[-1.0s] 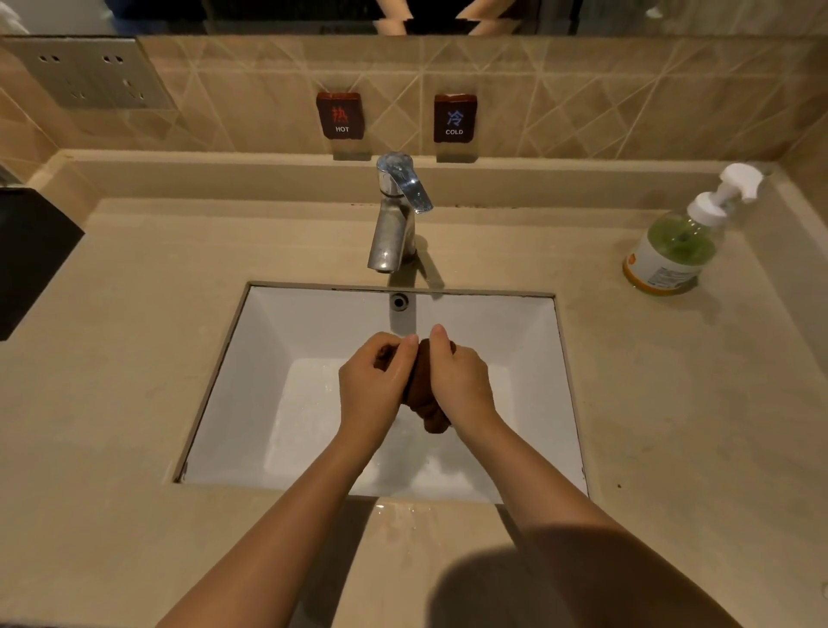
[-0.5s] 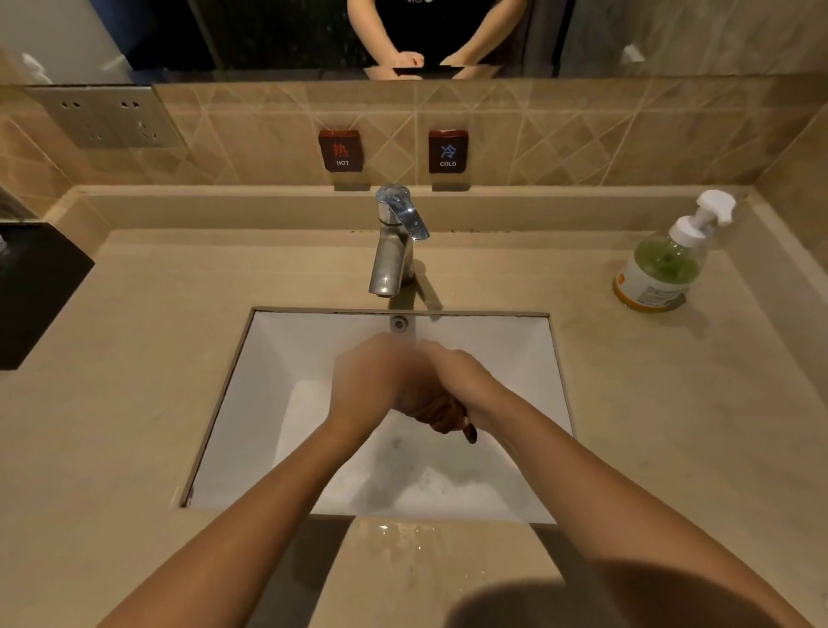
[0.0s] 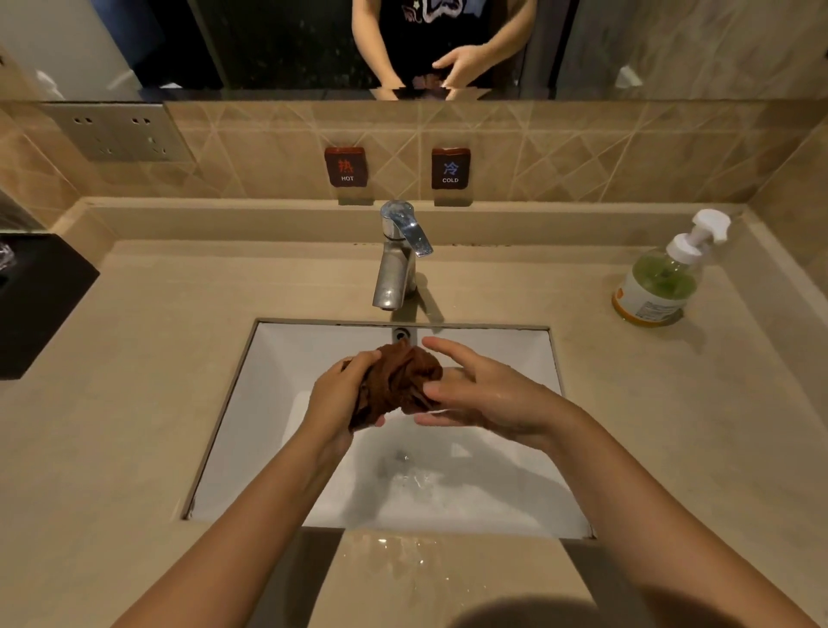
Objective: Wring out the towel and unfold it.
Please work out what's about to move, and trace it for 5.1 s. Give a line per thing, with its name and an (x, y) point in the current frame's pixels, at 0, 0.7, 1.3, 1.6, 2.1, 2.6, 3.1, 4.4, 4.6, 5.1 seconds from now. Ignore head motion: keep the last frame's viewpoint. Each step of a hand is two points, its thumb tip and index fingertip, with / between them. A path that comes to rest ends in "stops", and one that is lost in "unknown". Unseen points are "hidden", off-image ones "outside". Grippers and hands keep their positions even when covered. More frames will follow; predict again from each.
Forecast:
brown towel: (397, 381) (426, 380) (438, 402) (429, 404) (408, 408) (399, 412) (415, 408) (419, 342) (403, 359) (392, 385)
left hand: (383, 356)/(390, 364) (398, 365)/(411, 383) (415, 378)/(411, 394) (424, 380)/(424, 387) (403, 364)/(432, 378) (378, 374)/(384, 397) (389, 360)/(390, 395) (415, 311)/(447, 322) (405, 305)/(426, 329) unknown
right hand: (417, 381)/(412, 345) (444, 321)/(433, 342) (438, 364)/(428, 367) (443, 338)/(430, 351) (390, 390)/(370, 338) (411, 351)/(419, 392) (438, 354)/(441, 397) (467, 301)/(472, 344) (451, 321)/(452, 365) (442, 359)/(432, 402)

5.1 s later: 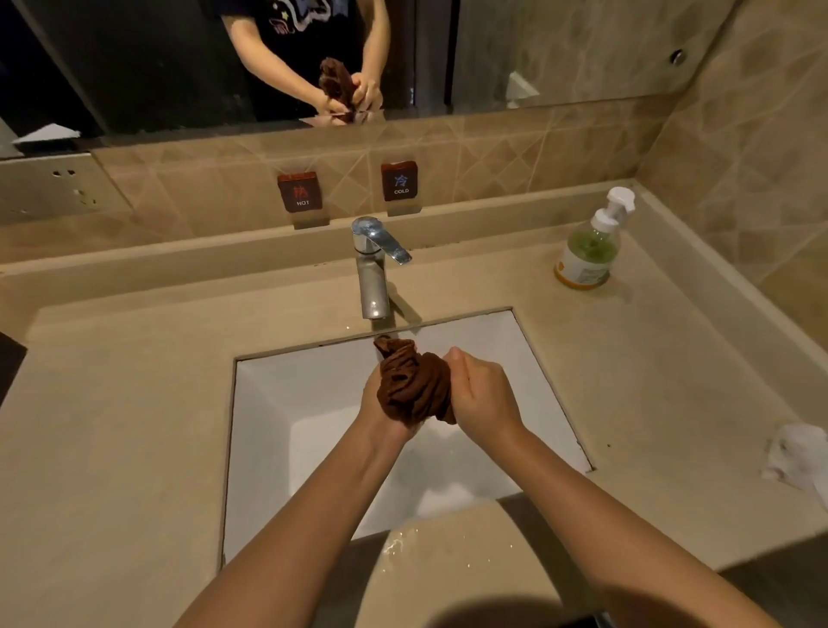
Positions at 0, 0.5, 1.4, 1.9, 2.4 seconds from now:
brown towel: (414, 383) (426, 411) (521, 337) (706, 317) (784, 255)
right hand: (451, 350)/(454, 388) (452, 384)/(427, 397) (562, 361)/(555, 323) (712, 287)/(751, 291) outside/(823, 205)

